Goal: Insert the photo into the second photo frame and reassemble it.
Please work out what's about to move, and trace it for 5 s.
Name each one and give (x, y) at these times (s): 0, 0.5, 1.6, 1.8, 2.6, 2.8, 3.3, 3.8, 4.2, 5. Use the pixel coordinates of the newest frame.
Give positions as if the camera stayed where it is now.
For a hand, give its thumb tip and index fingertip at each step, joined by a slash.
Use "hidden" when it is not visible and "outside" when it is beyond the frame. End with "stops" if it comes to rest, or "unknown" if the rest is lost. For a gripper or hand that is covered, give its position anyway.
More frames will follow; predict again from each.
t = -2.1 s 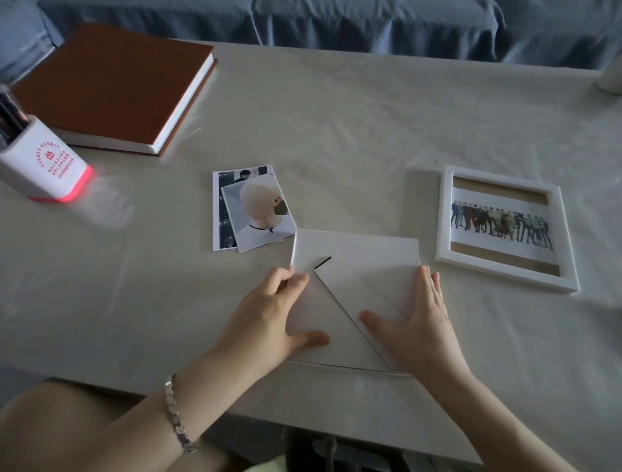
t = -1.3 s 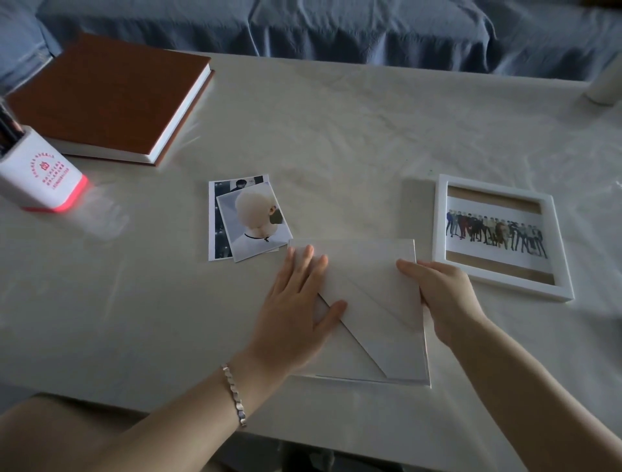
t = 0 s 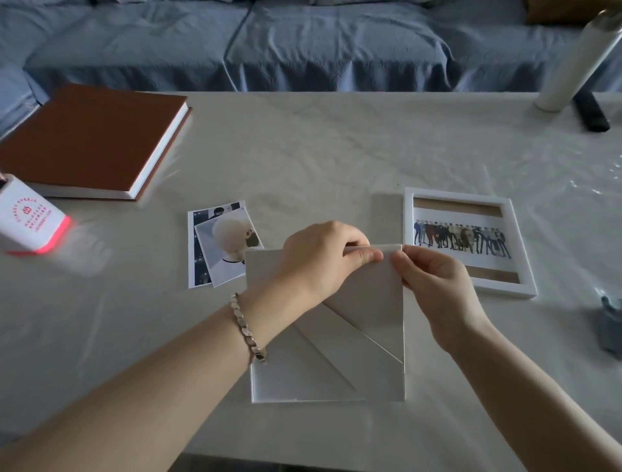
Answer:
white picture frame with black-and-white photo: (327, 324) (326, 327) (334, 335) (335, 336) (335, 322) (321, 309) (319, 323) (321, 321) (336, 316) (327, 322)
left hand: (383, 245)/(369, 249) (385, 247)/(367, 255) (341, 263)/(336, 263) (341, 262)/(335, 262) (333, 244)/(309, 245) (373, 220)/(350, 227) (329, 213)/(308, 247) (304, 213)/(287, 250) (385, 240)/(355, 244) (358, 245)/(335, 241)
right hand: (389, 250)/(378, 261) (386, 249)/(377, 250) (391, 259)/(387, 252) (391, 257)/(388, 251) (389, 291)/(380, 282) (379, 278)/(372, 265) (372, 287)/(370, 283) (382, 284)/(381, 277) (387, 255)/(393, 231) (375, 297)/(374, 294)

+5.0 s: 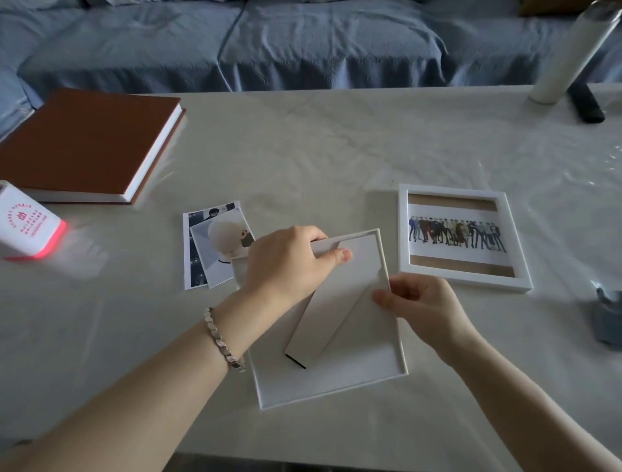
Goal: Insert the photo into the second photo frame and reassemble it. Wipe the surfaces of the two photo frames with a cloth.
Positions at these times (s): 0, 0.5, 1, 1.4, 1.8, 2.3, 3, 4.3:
white picture frame with black-and-white photo: (322, 320) (314, 297) (342, 233) (330, 282) (347, 313) (353, 317) (346, 314) (324, 308)
small blue-gray cloth: (609, 318) (609, 318) (609, 318) (609, 318) (609, 318) (609, 318) (557, 299) (383, 272)
left hand: (351, 242)/(328, 239) (325, 215)/(298, 231) (285, 184)/(314, 210) (287, 283)/(287, 259) (294, 292)/(284, 273) (300, 304)/(300, 272) (289, 305)/(293, 270) (310, 323)/(304, 278)
right hand: (370, 294)/(368, 290) (382, 320)/(374, 308) (421, 253)/(420, 246) (412, 271)/(391, 273) (410, 300)/(391, 313) (466, 303)/(460, 303) (555, 289)/(563, 259) (393, 269)/(381, 262)

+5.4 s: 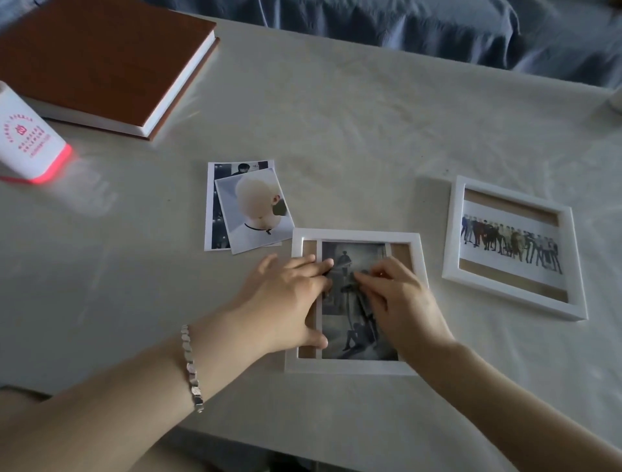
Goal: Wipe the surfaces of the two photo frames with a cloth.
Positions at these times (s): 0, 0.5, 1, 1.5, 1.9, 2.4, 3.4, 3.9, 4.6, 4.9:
small blue-gray cloth: (358, 280) (355, 254) (373, 255) (391, 288) (393, 294) (373, 272) (343, 277) (325, 259) (329, 333) (389, 323)
left hand: (334, 336)/(337, 273) (334, 335)/(336, 274) (334, 335)/(337, 271) (336, 336)/(340, 271) (339, 336)/(343, 272) (337, 336)/(342, 269) (329, 335)/(332, 262) (316, 323)/(319, 242) (319, 326)/(314, 247) (318, 326)/(316, 248)
right hand: (363, 284)/(355, 277) (366, 250)/(360, 243) (380, 249)/(376, 249) (393, 295)/(388, 283) (397, 289)/(387, 294) (376, 266)/(367, 262) (357, 284)/(348, 272) (338, 249)/(331, 248) (337, 335)/(320, 324) (396, 334)/(370, 330)

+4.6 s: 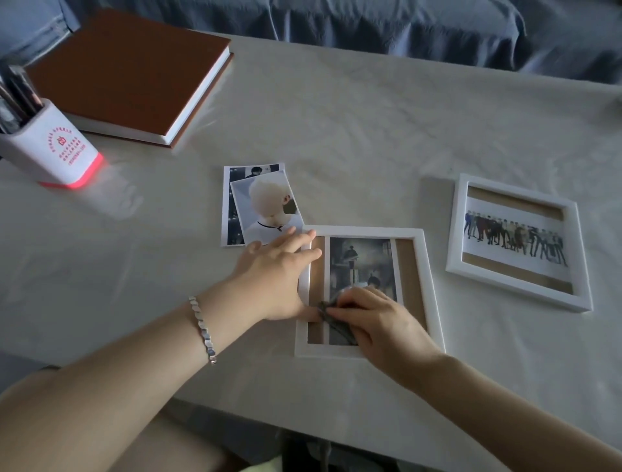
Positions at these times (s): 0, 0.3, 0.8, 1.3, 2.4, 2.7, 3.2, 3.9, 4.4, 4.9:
white picture frame with black-and-white photo: (366, 289) (365, 290) (364, 291) (364, 290) (368, 282) (372, 206) (372, 186) stops
white picture frame with color group photo: (516, 240) (516, 240) (516, 240) (516, 240) (516, 240) (516, 240) (516, 240) (491, 296) (487, 297) (484, 298)
small blue-gray cloth: (336, 321) (394, 312) (383, 318) (418, 287) (457, 318) (496, 314) (583, 341) (596, 358) (584, 335) (499, 258)
left hand: (327, 315)/(323, 243) (326, 315)/(324, 243) (326, 314)/(324, 243) (327, 316)/(323, 245) (311, 275)/(302, 267) (325, 195)/(317, 190) (452, 222)/(439, 219) (455, 313)/(454, 268) (478, 322)/(468, 254) (481, 333)/(465, 256)
right hand: (345, 324)/(328, 314) (401, 324)/(376, 320) (388, 334)/(363, 338) (424, 302)/(416, 307) (457, 296)/(445, 281) (492, 294)/(486, 287) (585, 320)/(579, 314) (595, 350)/(594, 340) (591, 329)/(572, 309) (510, 259)/(497, 249)

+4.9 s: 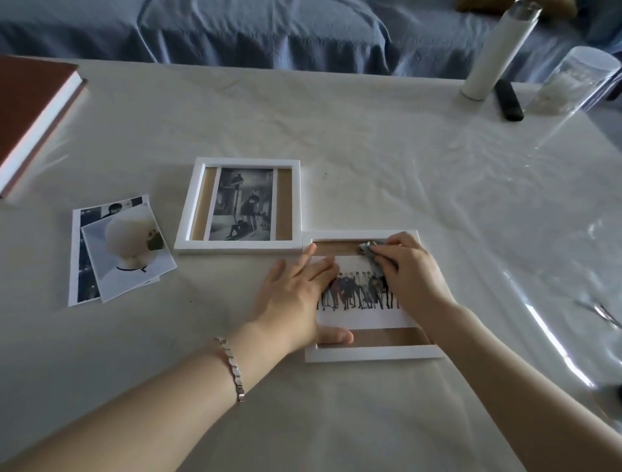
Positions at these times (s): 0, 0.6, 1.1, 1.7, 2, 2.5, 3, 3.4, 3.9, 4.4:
small blue-gray cloth: (370, 253) (366, 257) (367, 251) (404, 312) (380, 251) (361, 255) (361, 253) (322, 251) (335, 288) (369, 274)
left hand: (357, 333)/(340, 258) (357, 332)/(339, 256) (356, 330)/(339, 256) (352, 324)/(340, 256) (355, 330)/(338, 256) (350, 329)/(334, 253) (337, 322)/(328, 256) (338, 321)/(322, 246) (341, 325)/(323, 249) (337, 325)/(326, 261)
right hand: (378, 252)/(368, 244) (373, 259)/(362, 251) (373, 259)/(359, 238) (419, 340)/(396, 324) (383, 253)/(377, 245) (368, 255)/(362, 250) (374, 261)/(357, 245) (329, 262)/(313, 245) (343, 301)/(323, 289) (377, 281)/(357, 261)

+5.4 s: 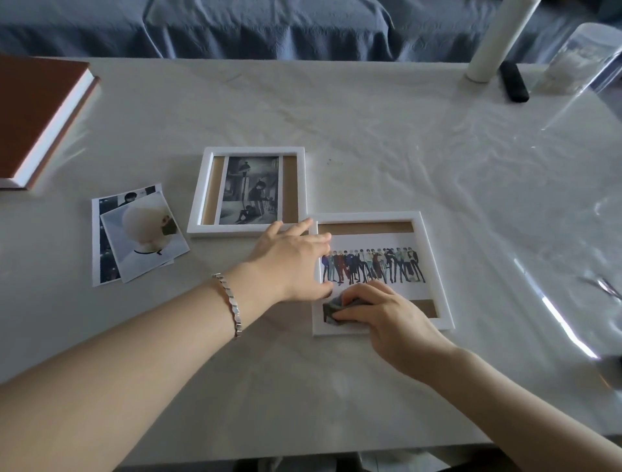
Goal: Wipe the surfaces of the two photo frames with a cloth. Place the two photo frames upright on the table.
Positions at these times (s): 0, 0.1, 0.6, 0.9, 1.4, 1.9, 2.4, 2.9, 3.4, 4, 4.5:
small blue-gray cloth: (338, 309) (355, 308) (414, 298) (410, 283) (401, 290) (353, 307) (406, 295) (397, 257) (434, 285) (515, 251) (531, 268)
left hand: (336, 280)/(336, 243) (345, 293)/(335, 241) (350, 305)/(336, 236) (348, 306)/(336, 237) (350, 306)/(337, 236) (347, 303)/(336, 236) (348, 305)/(336, 234) (349, 303)/(336, 235) (350, 304)/(337, 237) (346, 289)/(328, 225) (334, 275)/(333, 263)
right hand: (369, 317)/(332, 314) (382, 313)/(347, 316) (435, 295)/(407, 300) (423, 276)/(396, 273) (403, 295)/(398, 281) (357, 312)/(348, 300) (418, 298)/(395, 288) (409, 265)/(395, 256) (464, 276)/(440, 264) (506, 269)/(499, 264) (429, 260)/(428, 265)

